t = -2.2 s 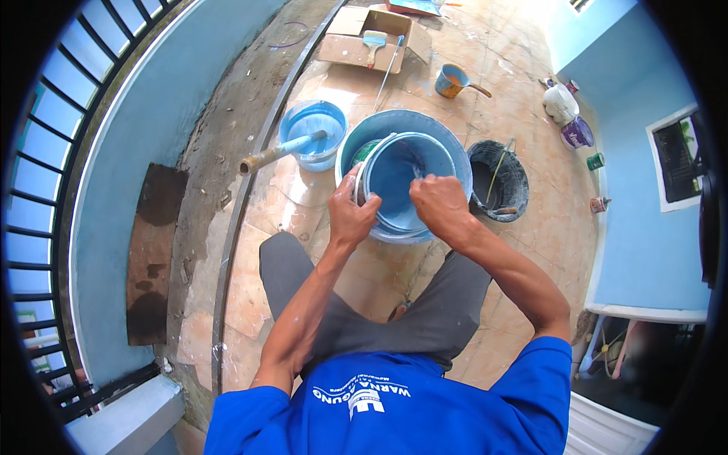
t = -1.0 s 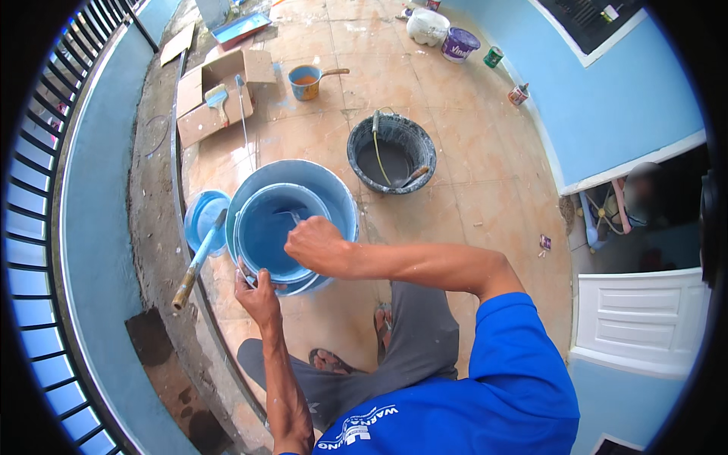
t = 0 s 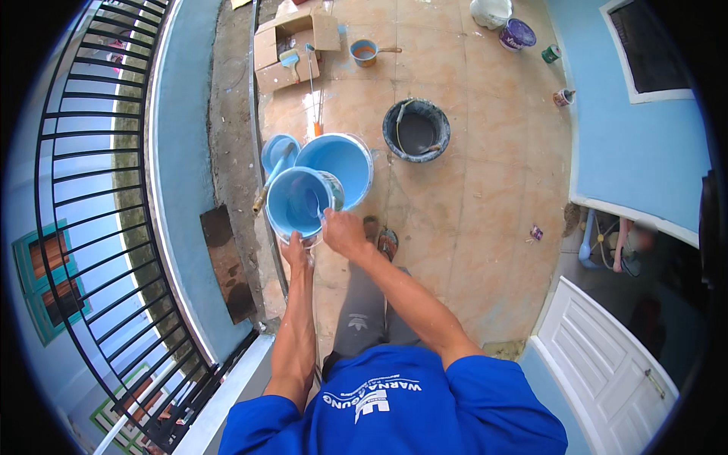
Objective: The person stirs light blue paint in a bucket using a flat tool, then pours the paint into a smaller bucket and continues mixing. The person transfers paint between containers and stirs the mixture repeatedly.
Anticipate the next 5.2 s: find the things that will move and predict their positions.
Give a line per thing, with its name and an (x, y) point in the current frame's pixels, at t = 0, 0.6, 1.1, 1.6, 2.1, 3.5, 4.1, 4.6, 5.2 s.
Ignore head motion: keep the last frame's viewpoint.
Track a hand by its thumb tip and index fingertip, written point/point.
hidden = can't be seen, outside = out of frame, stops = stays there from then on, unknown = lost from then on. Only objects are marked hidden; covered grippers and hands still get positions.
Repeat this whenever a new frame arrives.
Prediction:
small paint bucket with green label: (303, 202) (315, 155) (326, 118) (402, 57) (415, 46) (418, 51) (412, 94) (372, 215) (323, 289)
strainer with blue handle: (317, 210) (326, 198) (343, 158) (426, 72) (437, 54) (441, 60) (443, 120) (410, 249) (348, 304)
purple bucket lid: (520, 32) (520, 32) (520, 32) (520, 39) (524, 49) (524, 73) stops
light blue plastic jug: hidden hidden hidden hidden hidden (520, 48) (540, 37) (474, 43) (319, 168)
left hand: (298, 232)/(291, 224) (308, 197)/(308, 194) (331, 154)/(334, 156) (419, 63)/(412, 69) (432, 49)/(425, 54) (435, 55)/(430, 60) (433, 111)/(428, 114) (397, 253)/(393, 252) (344, 319)/(342, 318)
right hand: (323, 223)/(327, 219) (407, 138)/(406, 119) (525, 85)/(524, 90) (526, 61)/(523, 65) (534, 68)/(533, 73) (519, 54)/(519, 54) (545, 49)/(545, 46) (490, 56)/(490, 49) (343, 164)/(341, 158)

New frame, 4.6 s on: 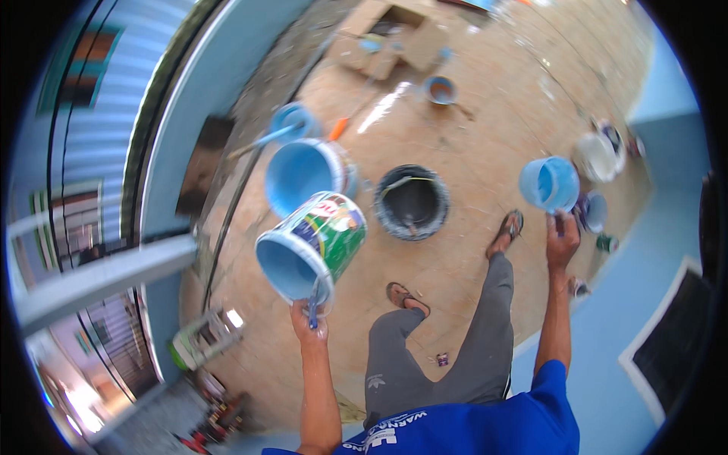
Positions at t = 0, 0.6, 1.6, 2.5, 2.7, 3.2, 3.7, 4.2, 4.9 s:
small paint bucket with green label: (311, 247) (237, 263) (239, 214) (255, 183) stops
strainer with blue handle: (314, 300) (245, 291) (232, 228) (245, 194) stops
light blue plastic jug: (549, 184) (299, 172) (330, 181) (271, 185) (258, 186) (250, 181) (246, 174) (244, 171) (241, 171)
left hand: (300, 296)/(300, 290) (233, 299)/(234, 295) (216, 236)/(218, 230) (238, 196)/(238, 191) (240, 195)/(242, 191) (246, 194)/(246, 190) (245, 191)/(245, 187) stops
right hand: (551, 211)/(558, 205) (316, 189)/(321, 181) (332, 191)/(335, 188) (276, 212)/(271, 202) (263, 210)/(259, 198) (254, 202)/(248, 188) (249, 195)/(243, 181) (246, 194)/(240, 179) (239, 189)/(241, 176)

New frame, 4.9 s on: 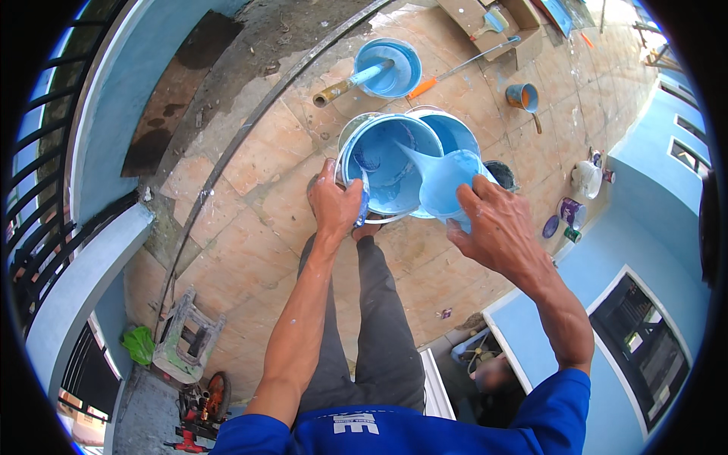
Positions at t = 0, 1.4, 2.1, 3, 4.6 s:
small paint bucket with green label: (389, 165) (357, 172) (324, 208) (272, 193) (261, 155)
strainer with blue handle: (365, 184) (337, 190) (310, 224) (264, 207) (249, 169)
light blue plastic jug: (453, 185) (451, 184) (415, 184) (439, 185) (358, 27)
left hand: (353, 179)/(343, 165) (310, 194)/(305, 177) (286, 229)/(281, 219) (245, 212)/(243, 202) (231, 169)/(231, 159)
right hand: (459, 222)/(469, 204) (476, 198)/(470, 206) (440, 192)/(432, 198) (454, 203)/(447, 208) (334, 52)/(353, 53)

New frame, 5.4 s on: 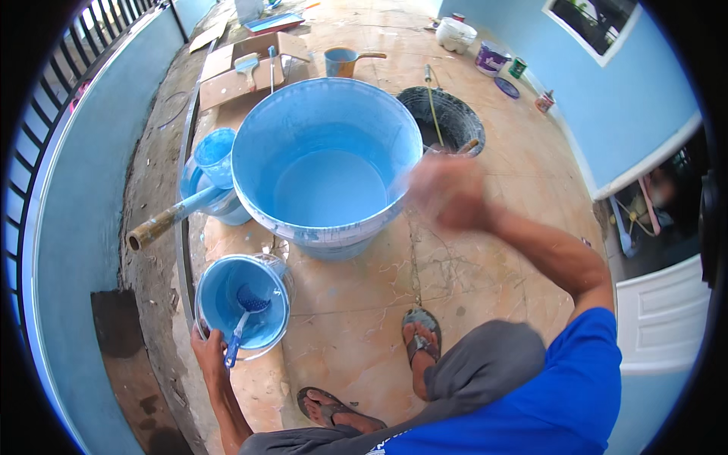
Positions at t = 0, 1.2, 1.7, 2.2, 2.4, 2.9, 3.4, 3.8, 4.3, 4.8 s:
small paint bucket with green label: (243, 300) (284, 275) (289, 274) (299, 272) (301, 273) (302, 285) (306, 290) stops
strainer with blue handle: (242, 322) (271, 305) (258, 284) (260, 278) (259, 274) (271, 299) (272, 310) (275, 311) (280, 315) (280, 318)
flat scraper with wooden handle: (465, 148) (485, 99) (290, 259) (298, 255) (307, 253) (301, 254) (304, 268) stops
left hand: (219, 335)/(215, 327) (277, 312)/(269, 301) (262, 281)/(239, 273) (268, 278)/(257, 277) (268, 275)/(258, 274) (272, 290)/(260, 286) (275, 297)/(264, 293) (280, 299)/(267, 291) stops
right hand: (389, 263)/(389, 248) (481, 127)/(472, 118) (292, 260)/(294, 260) (305, 269)/(307, 268) (313, 276)/(317, 275) (310, 270)/(306, 266) (312, 282)/(313, 281) (316, 289)/(313, 285) (317, 287)/(319, 288) (316, 287)/(319, 288)

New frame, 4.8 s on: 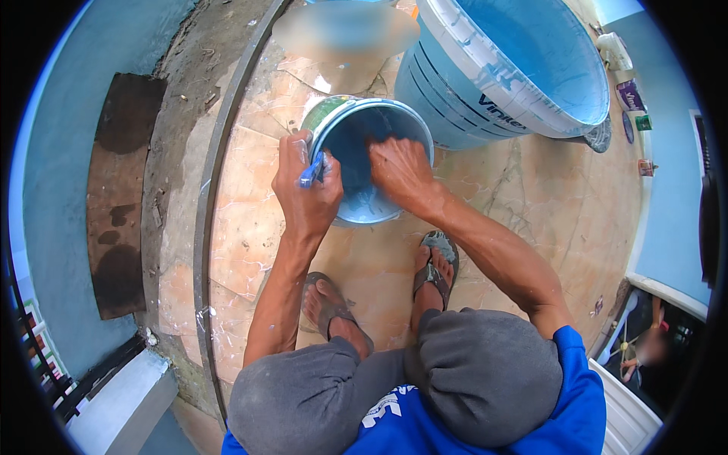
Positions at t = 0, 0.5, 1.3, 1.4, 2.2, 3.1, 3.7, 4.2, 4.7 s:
strainer with blue handle: (312, 172) (315, 168) (324, 168) (329, 168) (322, 169) (333, 167) (329, 168) (311, 165) (304, 165)
right hand: (376, 157)/(378, 160) (374, 150)/(377, 152) (385, 164)/(387, 164) (386, 168)/(389, 166) (376, 155)/(380, 158) (373, 142)/(372, 136) (360, 138)/(361, 131) (366, 157)/(369, 158) (367, 165)/(368, 168)

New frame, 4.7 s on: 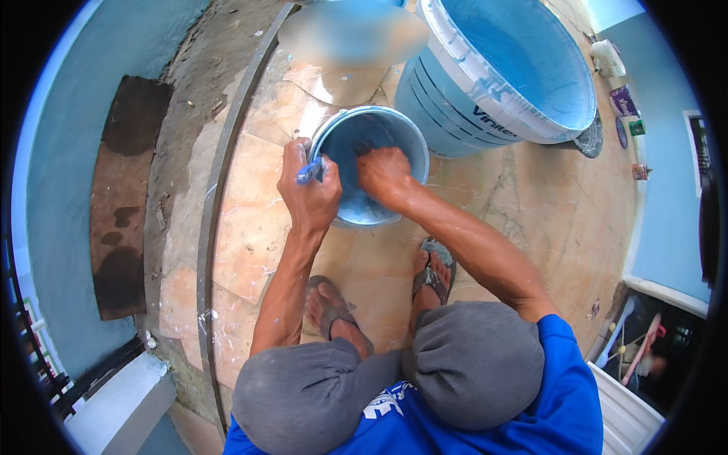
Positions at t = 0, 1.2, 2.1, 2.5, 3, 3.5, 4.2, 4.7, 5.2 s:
small paint bucket with green label: (369, 165) (372, 170) (377, 169) (375, 166) (373, 169) (377, 168) (335, 151) (342, 142) (345, 135)
strainer with blue handle: (309, 172) (320, 182) (343, 179) (334, 174) (328, 176) (329, 176) (273, 161) (274, 145) (278, 134)
flat scraper with wooden handle: (365, 148) hidden hidden (389, 146) hidden hidden hidden hidden hidden
left hand: (324, 160)/(313, 145) (331, 165)/(321, 150) (344, 167)/(330, 146) (339, 163)/(325, 144) (336, 163)/(324, 146) (335, 163)/(323, 148) (291, 152)/(287, 136) (300, 143)/(296, 128) (297, 136)/(293, 118)
right hand: (367, 174)/(368, 176) (366, 170)/(367, 164) (380, 155)/(383, 150) (386, 177)/(389, 177) (378, 159)/(381, 157) (372, 198)/(373, 195) (350, 153)/(354, 156) (360, 137)/(363, 141) (365, 131)/(366, 130)

